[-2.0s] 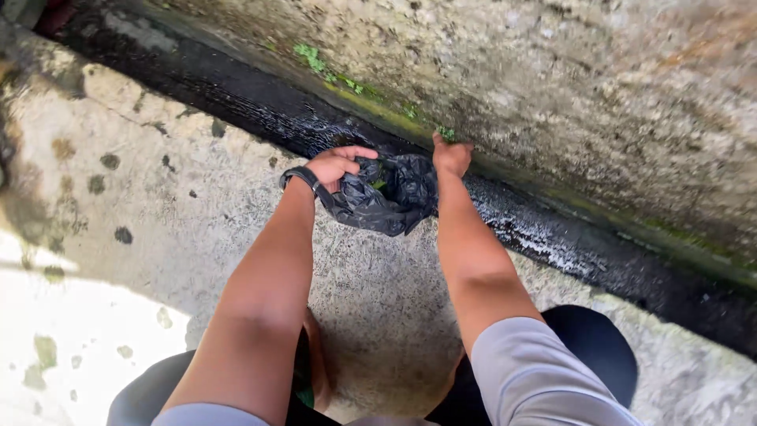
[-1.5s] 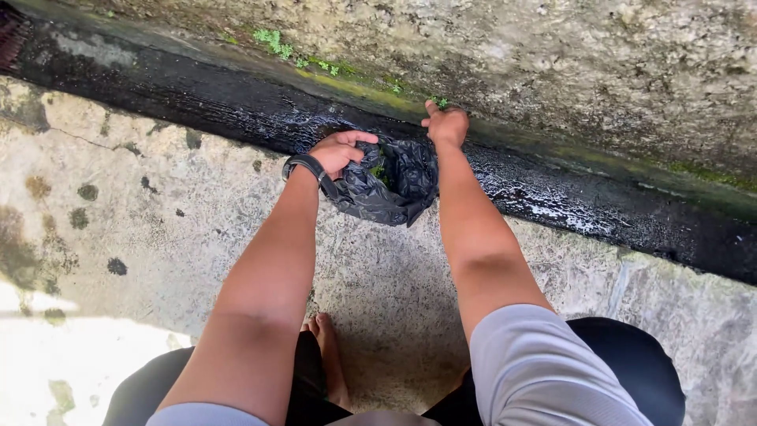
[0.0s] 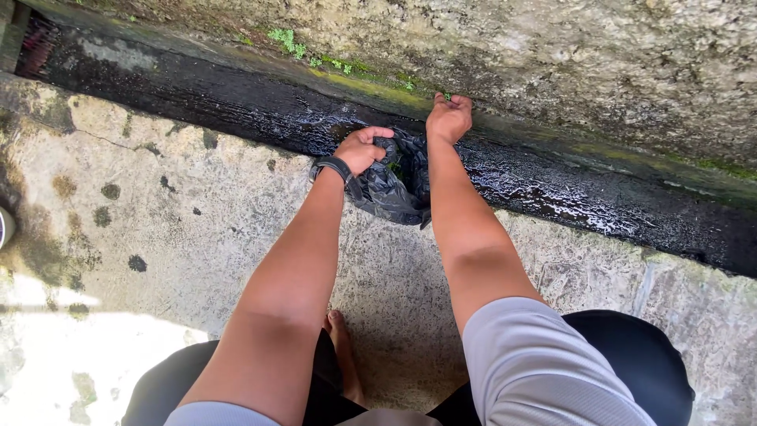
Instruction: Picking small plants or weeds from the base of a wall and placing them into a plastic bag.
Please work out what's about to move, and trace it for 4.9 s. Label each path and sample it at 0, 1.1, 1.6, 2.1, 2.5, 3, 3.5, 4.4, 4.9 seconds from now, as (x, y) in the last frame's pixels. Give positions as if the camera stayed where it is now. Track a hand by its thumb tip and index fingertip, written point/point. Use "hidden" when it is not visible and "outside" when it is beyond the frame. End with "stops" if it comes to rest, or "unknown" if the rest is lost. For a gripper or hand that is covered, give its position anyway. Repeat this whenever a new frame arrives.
black plastic bag: (392, 180) (392, 175) (384, 172) (396, 171) (390, 170) (390, 172) (382, 171) (382, 170) (344, 146)
left hand: (383, 156)/(393, 134) (377, 150)/(383, 129) (371, 151)/(377, 130) (372, 148)/(377, 128) (369, 150)/(374, 130) (368, 148)/(372, 128) (362, 148)/(366, 128) (363, 134)/(368, 119) (318, 125)/(320, 105)
right hand: (462, 96)/(459, 98) (414, 89)/(418, 95) (423, 79)/(423, 81) (425, 86)/(429, 94) (433, 78)/(432, 85) (387, 131)/(394, 144) (418, 69)/(416, 73) (381, 143)/(392, 145) (380, 95)/(381, 100)

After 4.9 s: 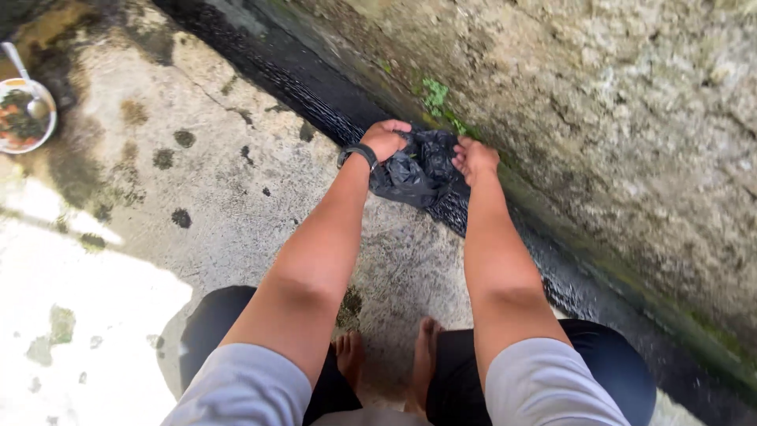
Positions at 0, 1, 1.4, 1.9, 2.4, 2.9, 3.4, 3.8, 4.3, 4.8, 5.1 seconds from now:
black plastic bag: (418, 168) (405, 180) (402, 176) (395, 181) (395, 178) (394, 174) (393, 174) (392, 177) (389, 178) (396, 170) (399, 172)
leafy green weed clump: (434, 97) (434, 97) (434, 97) (434, 97) (446, 96) (451, 95) (439, 107) (439, 107) (447, 110) stops
left hand: (404, 142)/(410, 126) (389, 154)/(396, 140) (387, 147)/(399, 135) (385, 146)/(403, 137) (380, 145)/(402, 136) (377, 145)/(400, 136) (379, 143)/(399, 133) (380, 143)/(399, 133) (379, 148)/(400, 135) (383, 142)/(402, 129) (387, 139)/(405, 126)
right hand: (461, 136)/(459, 141) (461, 135)/(459, 136) (460, 145)/(456, 140) (415, 145)/(418, 151) (447, 94)/(441, 102) (456, 94)/(448, 97) (444, 116)/(435, 115) (420, 143)/(418, 143) (445, 115)/(452, 124) (453, 125)/(452, 123) (419, 153)/(414, 151)

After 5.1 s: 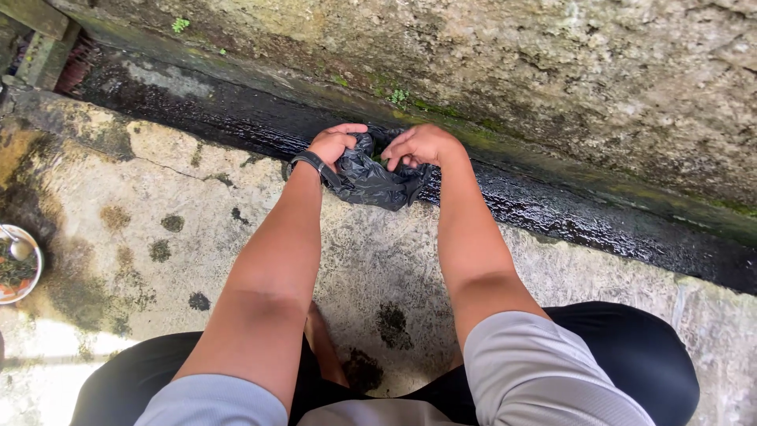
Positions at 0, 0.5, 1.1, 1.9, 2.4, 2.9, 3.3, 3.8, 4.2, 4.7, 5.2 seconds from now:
left hand: (355, 145)/(369, 126) (355, 150)/(371, 132) (355, 153)/(371, 135) (358, 160)/(374, 142) stops
right hand: (391, 148)/(386, 148) (424, 111)/(429, 114) (412, 114)/(410, 114) (416, 103)/(421, 104) (395, 123)/(395, 127) (401, 91)/(402, 102) (410, 92)/(410, 97) (406, 102)/(403, 103) (387, 110)/(391, 120) (409, 90)/(402, 96) (387, 145)/(389, 152)

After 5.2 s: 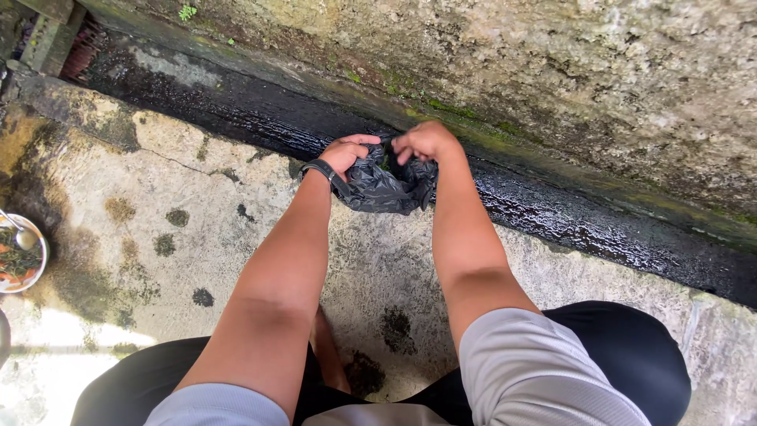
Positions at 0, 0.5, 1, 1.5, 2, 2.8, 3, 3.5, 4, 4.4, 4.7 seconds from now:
black plastic bag: (386, 179) (379, 179) (387, 178) (385, 177) (386, 177) (384, 172) (384, 172) (380, 170) (344, 142) (299, 129) (294, 134)
left hand: (366, 155)/(382, 138) (369, 159)/(384, 142) (367, 156)/(382, 139) (367, 160)/(383, 143) (367, 154)/(381, 139) (365, 154)/(379, 137) (364, 153)/(378, 136) (359, 149)/(373, 130) (316, 127)/(327, 103) (268, 120)/(272, 98) (266, 123)/(268, 104)
right hand: (394, 143)/(396, 150) (402, 90)/(406, 95) (397, 135)/(397, 143) (420, 85)/(415, 87) (392, 141)/(396, 155) (424, 87)/(424, 93) (427, 89)/(424, 91) (388, 144)/(394, 153) (335, 100)/(342, 111) (295, 81)/(303, 81) (285, 74)/(285, 79)

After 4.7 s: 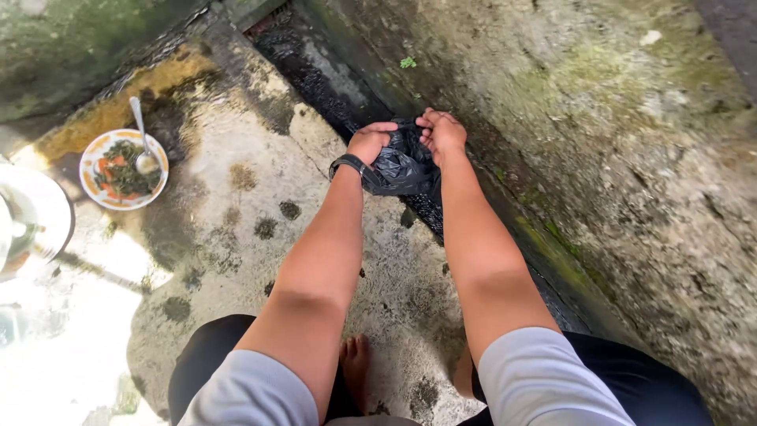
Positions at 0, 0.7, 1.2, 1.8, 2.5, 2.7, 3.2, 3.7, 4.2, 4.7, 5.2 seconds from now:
black plastic bag: (402, 161) (391, 157) (390, 157) (383, 150) (383, 149) (383, 155) (384, 149) (384, 151) (391, 145) (438, 166) (550, 254)
small green weed tuft: (408, 63) (408, 63) (408, 63) (418, 59) (420, 80) (396, 138) hidden hidden hidden hidden hidden
left hand: (387, 140)/(397, 124) (369, 145)/(374, 125) (361, 145)/(367, 124) (359, 143)/(362, 122) (354, 144)/(358, 123) (355, 144)/(358, 124) (356, 146)/(359, 126) (357, 147)/(360, 127) (361, 140)/(364, 119) (427, 145)/(442, 128) (576, 239)/(598, 243)
right hand: (428, 110)/(425, 113) (432, 87)/(429, 88) (409, 110)/(405, 113) (417, 53)/(413, 54) (416, 71)/(412, 71) (388, 119)/(384, 122) (430, 57)/(421, 58) (429, 53)/(423, 52) (431, 62)/(429, 65) (449, 162)/(441, 158) (580, 265)/(588, 265)

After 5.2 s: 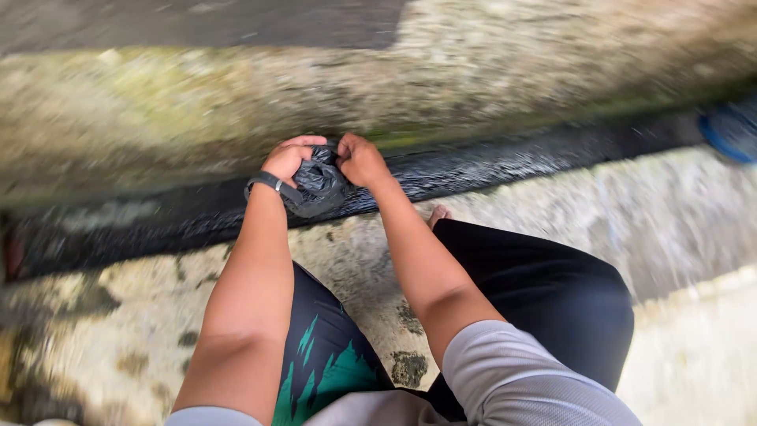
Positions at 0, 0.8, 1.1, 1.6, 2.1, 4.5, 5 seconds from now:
black plastic bag: (317, 180) (539, 139) outside hidden hidden hidden hidden
left hand: (310, 156)/(325, 139) (530, 107)/(551, 87) outside unknown
right hand: (340, 160)/(343, 154) (556, 116)/(557, 129) outside outside unknown

